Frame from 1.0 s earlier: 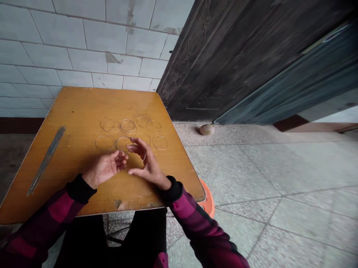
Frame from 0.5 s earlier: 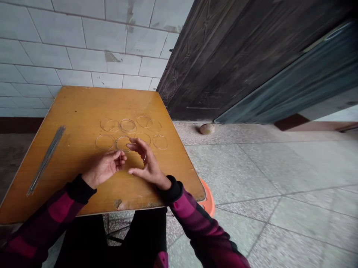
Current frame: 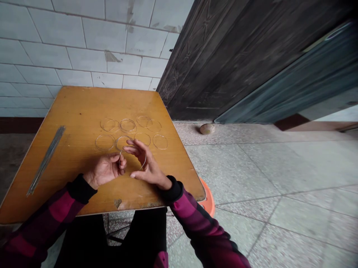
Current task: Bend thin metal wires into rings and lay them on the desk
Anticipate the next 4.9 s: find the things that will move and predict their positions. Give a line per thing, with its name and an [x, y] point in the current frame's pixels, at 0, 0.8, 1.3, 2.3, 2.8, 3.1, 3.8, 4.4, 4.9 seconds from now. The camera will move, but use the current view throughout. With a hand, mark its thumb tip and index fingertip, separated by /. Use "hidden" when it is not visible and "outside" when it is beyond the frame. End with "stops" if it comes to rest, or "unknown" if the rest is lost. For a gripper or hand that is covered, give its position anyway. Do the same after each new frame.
thin metal wire ring: [133, 154] [129, 159] [127, 158] [125, 155] [123, 155] [121, 154] [123, 147] [125, 144] [124, 143]
left hand: [120, 157]/[120, 160] [125, 160]/[123, 165] [122, 158]/[127, 163] [122, 150]/[132, 157] [124, 154]/[132, 161] [124, 155]/[130, 156] [122, 154]/[124, 152] [120, 154]/[121, 152] [101, 154]/[101, 151]
right hand: [132, 180]/[135, 141] [131, 160]/[126, 160] [134, 157]/[129, 159] [134, 153]/[130, 155] [130, 156]/[129, 159] [131, 154]/[134, 155] [124, 169]/[122, 169] [154, 143]/[152, 149] [153, 146]/[151, 147]

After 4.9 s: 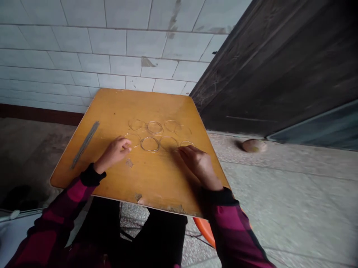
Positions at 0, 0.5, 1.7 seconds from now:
left hand: [129, 149]/[130, 146] [97, 143]/[98, 141] [157, 153]/[155, 151]
right hand: [181, 151]/[179, 152] [179, 153]/[176, 153] [165, 169]/[156, 160]

